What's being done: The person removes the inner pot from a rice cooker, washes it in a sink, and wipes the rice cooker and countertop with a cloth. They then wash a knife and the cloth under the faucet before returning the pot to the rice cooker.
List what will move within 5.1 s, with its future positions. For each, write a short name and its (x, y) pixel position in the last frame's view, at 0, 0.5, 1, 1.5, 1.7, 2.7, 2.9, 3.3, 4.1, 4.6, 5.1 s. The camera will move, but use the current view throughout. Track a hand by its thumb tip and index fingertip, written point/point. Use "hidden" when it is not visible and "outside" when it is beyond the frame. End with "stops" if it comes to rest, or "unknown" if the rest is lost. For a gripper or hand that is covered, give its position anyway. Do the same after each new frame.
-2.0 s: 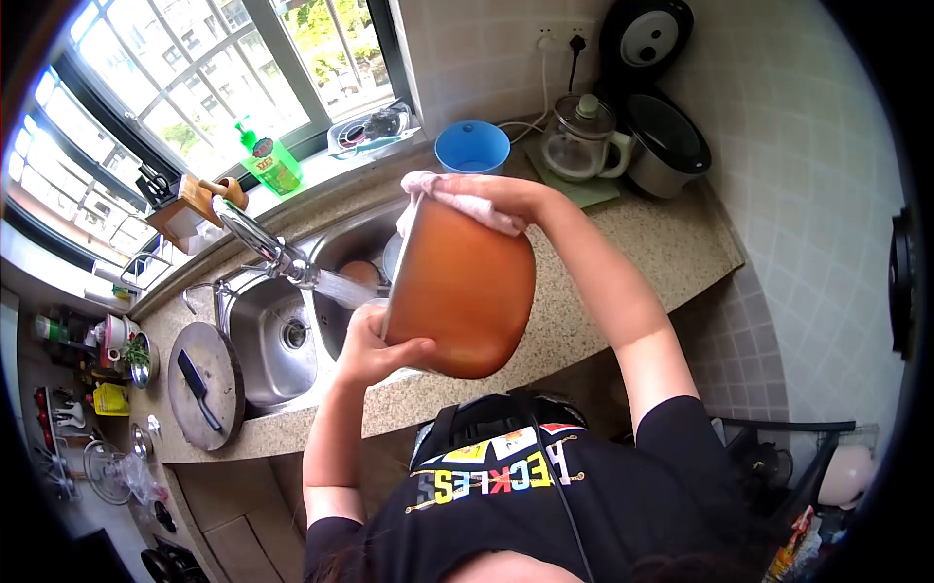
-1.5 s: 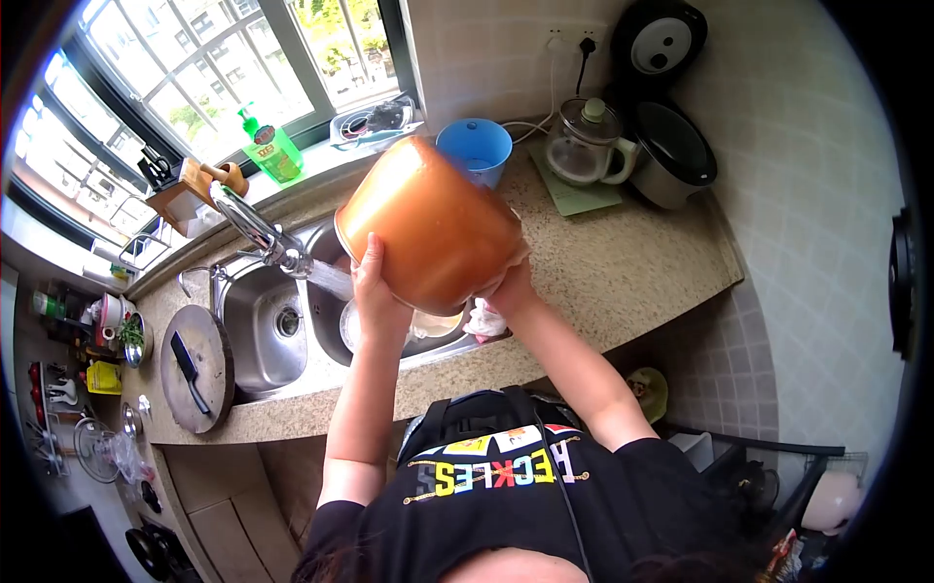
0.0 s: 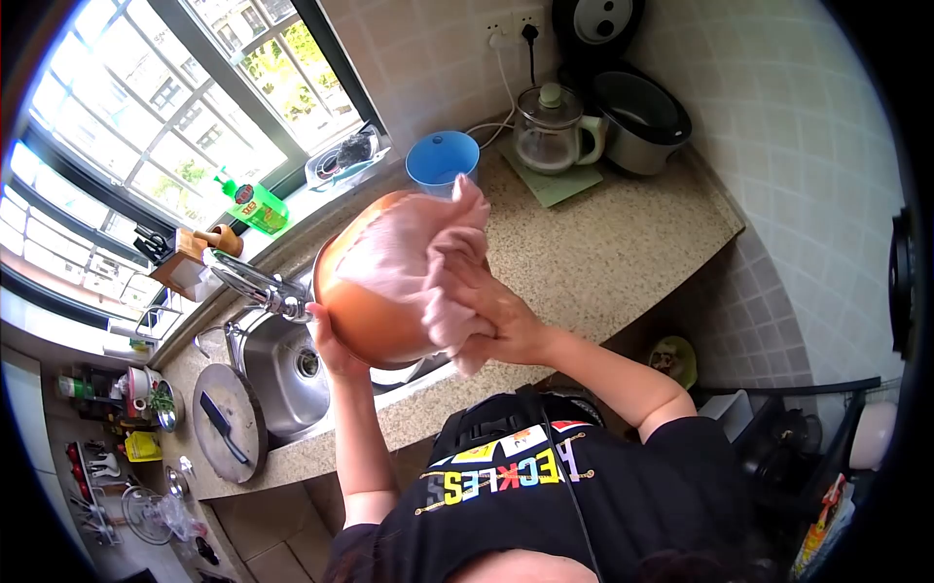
orange rice cooker inner pot: (391, 284) (402, 284) (414, 308) (417, 316) (425, 314) (393, 239) (394, 257) (429, 284) (420, 301) (444, 335) (427, 286)
pale pink towel: (430, 265) (405, 283) (435, 234) (411, 284) (429, 219) (449, 280) (474, 288) (494, 209) (478, 238) (433, 283) (452, 295)
left hand: (306, 307)/(341, 281) (307, 313)/(346, 284) (317, 316)/(355, 288) (385, 323)/(395, 338) (385, 351)/(393, 355) (403, 277)/(423, 275) (346, 282)/(371, 267) (327, 306)/(360, 285) (343, 312)/(363, 295) (432, 368)/(419, 352) (348, 299)/(361, 275)
right hand: (456, 348)/(431, 284) (434, 367)/(403, 340) (443, 258)/(461, 232) (401, 294)/(402, 246) (413, 215)/(405, 212) (465, 257)/(454, 259) (439, 291)/(445, 265) (483, 197)/(467, 204) (463, 266)/(477, 241) (413, 280)/(409, 249) (523, 247)/(470, 236)

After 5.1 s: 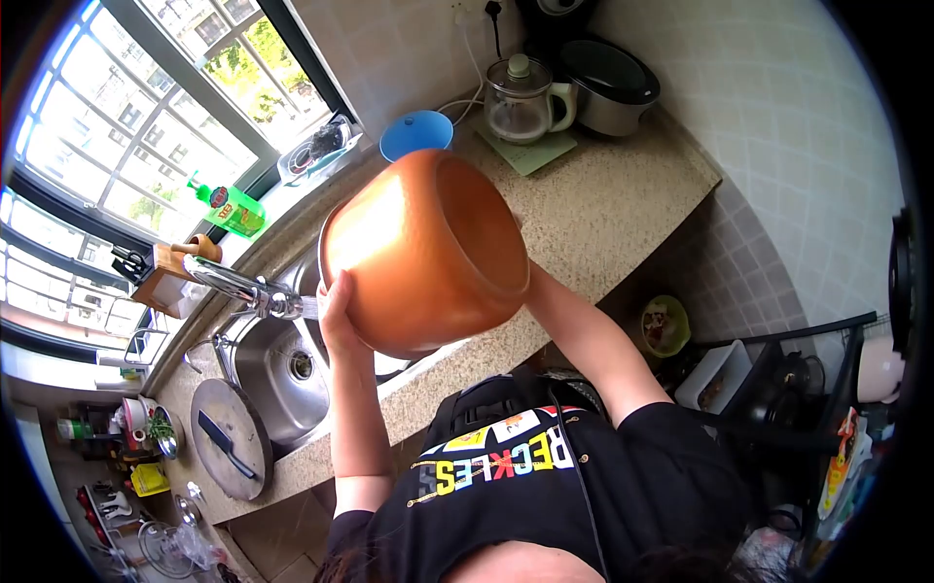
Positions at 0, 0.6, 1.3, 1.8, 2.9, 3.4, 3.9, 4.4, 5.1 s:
orange rice cooker inner pot: (423, 252) (388, 238) (440, 250) (615, 230) (778, 224) (761, 175) (738, 176) (728, 143) (650, 36)
pale pink towel: (449, 260) (468, 272) (501, 297) (663, 200) hidden (727, 245) (735, 239) (744, 189) (729, 277)
left hand: (343, 274)/(353, 251) (464, 281)/(451, 258) (367, 247)/(404, 226) (527, 201)/(554, 195) (770, 213)/(753, 215) (758, 204)/(751, 189) (743, 208)/(739, 204) (722, 139)/(708, 131) (660, 62)/(655, 53)
right hand: (513, 207)/(458, 203) (477, 249)/(457, 253) (475, 327)/(480, 295) (671, 196)/(673, 169) (739, 213)/(730, 200) (738, 210)/(733, 200) (750, 209)/(735, 194) (732, 202)/(748, 172) (726, 289)/(732, 269)

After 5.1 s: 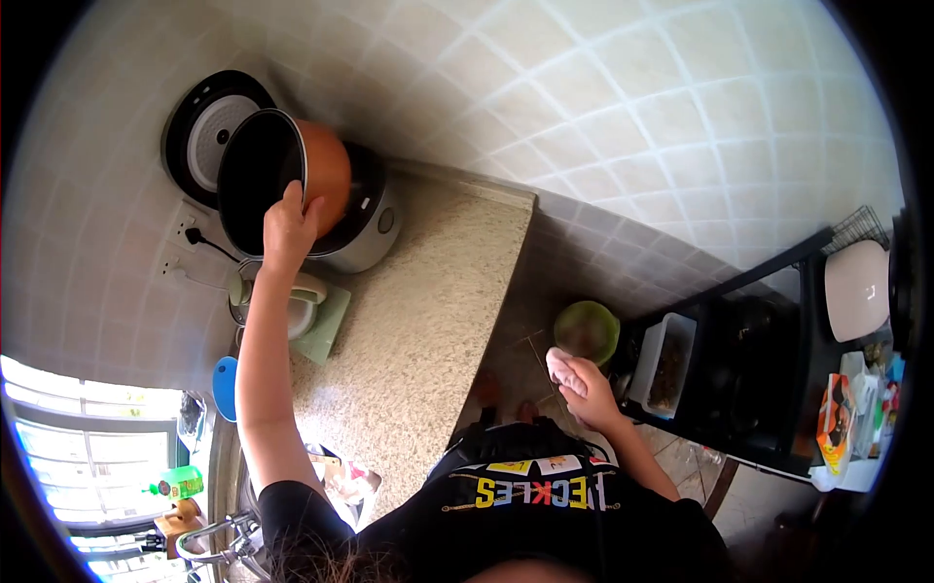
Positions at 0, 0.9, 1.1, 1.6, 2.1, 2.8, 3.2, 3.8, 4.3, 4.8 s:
orange rice cooker inner pot: (283, 184) (322, 187) (322, 190) (331, 191) (328, 191) (326, 194) (319, 199) stops
pale pink towel: (566, 372) (635, 507) (677, 486) (737, 452) hidden hidden hidden hidden hidden hidden
left hand: (318, 199)/(301, 201) (333, 207)/(325, 201) (331, 215)/(324, 209) (316, 232)/(314, 223) (324, 225)/(315, 222) (327, 227)/(322, 225) (303, 242)/(301, 235) (288, 426)/(278, 406) (294, 559)/(291, 552) (265, 534)/(263, 526)
right hand: (568, 388)/(567, 360) (660, 484)/(653, 489) (702, 481)/(696, 480) (753, 445)/(754, 440) (768, 427)/(769, 423) (706, 484)/(716, 478) (661, 507)/(662, 504) (623, 439)/(621, 436) (534, 410)/(529, 405) (370, 518)/(359, 510)

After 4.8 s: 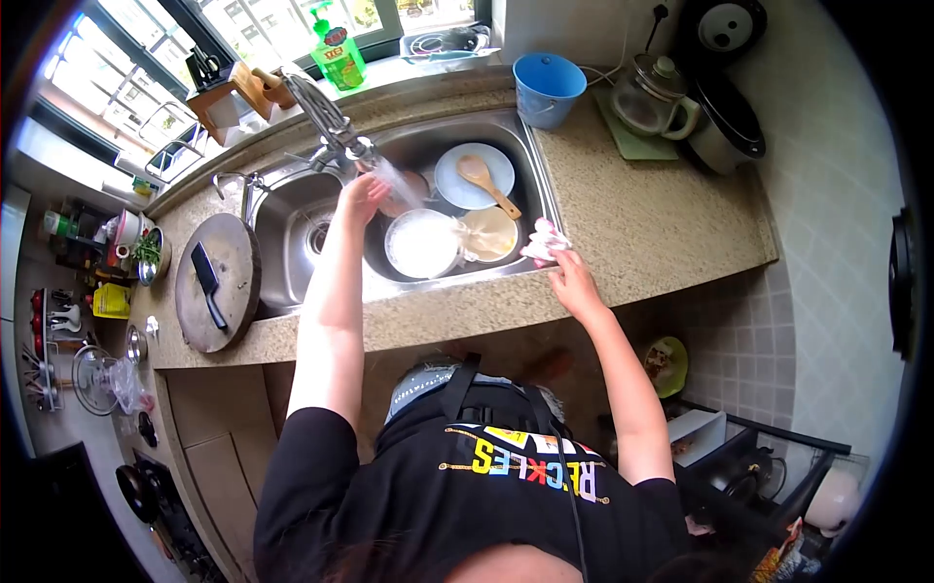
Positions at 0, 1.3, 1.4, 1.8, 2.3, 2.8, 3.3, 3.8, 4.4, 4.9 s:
white and pink dishcloth: (546, 243) (401, 176) (391, 182) (389, 181) (380, 194) (398, 201) (401, 206) (392, 199) (433, 220) (454, 248)
left hand: (372, 177)/(374, 172) (388, 161)/(389, 152) (368, 159)/(369, 150) (371, 158)/(369, 148) (347, 194)/(349, 170) (377, 177)/(393, 177) (386, 176)/(398, 171) (370, 169)/(366, 177) (417, 201)/(434, 213) (437, 217)/(455, 229)
right hand: (551, 276)/(550, 259) (394, 159)/(389, 166) (395, 167)/(391, 173) (388, 172)/(388, 172) (380, 164)/(385, 167) (357, 191)/(362, 191) (390, 159)/(395, 172) (376, 170)/(372, 162) (426, 205)/(414, 213) (455, 217)/(442, 222)

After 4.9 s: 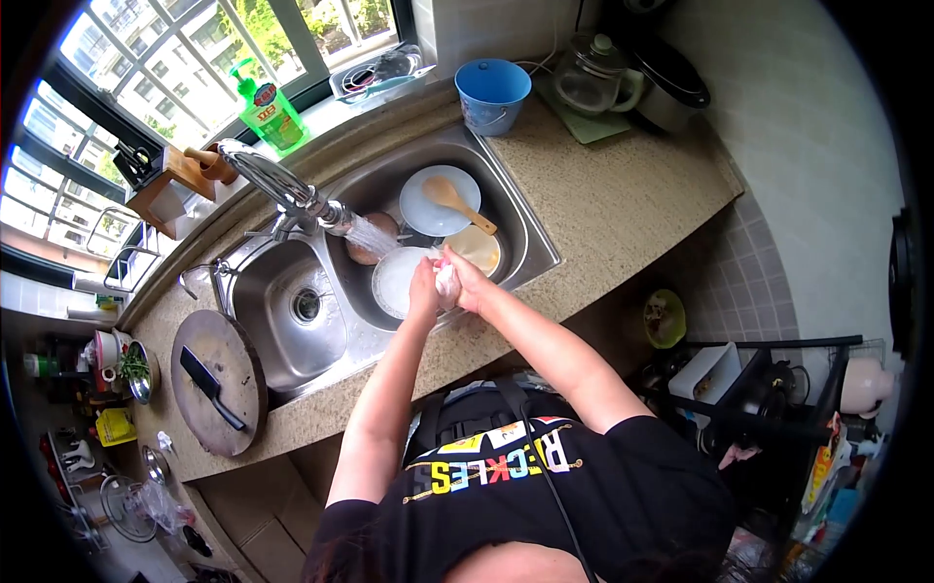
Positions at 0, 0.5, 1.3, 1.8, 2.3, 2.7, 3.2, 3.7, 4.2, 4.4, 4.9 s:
white and pink dishcloth: (445, 280) (464, 290) (699, 183) (637, 154) (655, 157) (652, 177) (599, 179) (532, 183) (693, 183) (722, 184) (719, 179)
small blue bucket: (492, 95) (492, 95) (492, 95) (492, 95) (492, 95) (490, 91) (468, 152) (483, 141) (517, 95) stops
left hand: (426, 258)/(444, 264) (439, 280)/(438, 279) (560, 231)/(559, 231) (595, 190)/(592, 190) (556, 136)/(540, 133) (489, 102)/(482, 108) (471, 179)/(459, 176) (488, 164)/(474, 159) (510, 110)/(510, 112) (504, 109)/(503, 112) (523, 92)/(491, 117)
right hand: (444, 253)/(431, 261) (483, 281)/(488, 285) (689, 180)/(704, 178) (635, 155)/(630, 147) (662, 153)/(651, 156) (639, 203)/(640, 179) unknown

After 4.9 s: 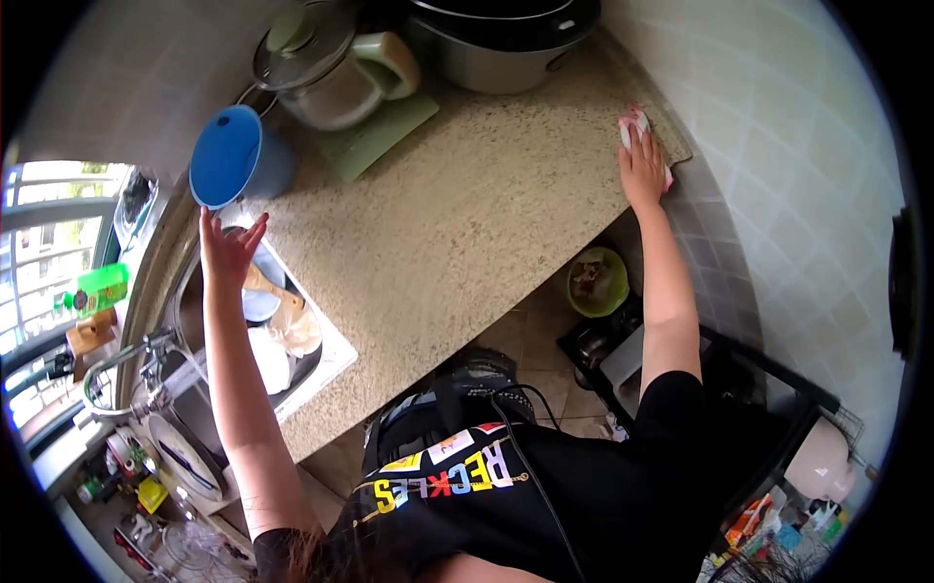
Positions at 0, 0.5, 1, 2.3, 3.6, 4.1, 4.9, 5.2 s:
white and pink dishcloth: (641, 146) (448, 303) (286, 448) (188, 391) (204, 353) (190, 358) (230, 333) (219, 393)
black kitchen knife: (182, 463) (182, 463) (182, 463) (177, 462) (207, 412) (210, 408) (202, 397) (199, 389)
left hand: (205, 208)/(220, 218) (251, 406)/(262, 386) (285, 516)/(289, 506) (199, 479)/(198, 480) (219, 444)/(218, 437) (218, 432)/(216, 426) (215, 436)/(217, 429) (213, 429)/(201, 421)
right hand: (618, 153)/(630, 128) (418, 331)/(431, 289) (282, 464)/(264, 443) (170, 373)/(169, 377) (219, 351)/(206, 348) (184, 354)/(181, 342) (231, 338)/(231, 331) (198, 375)/(206, 371)

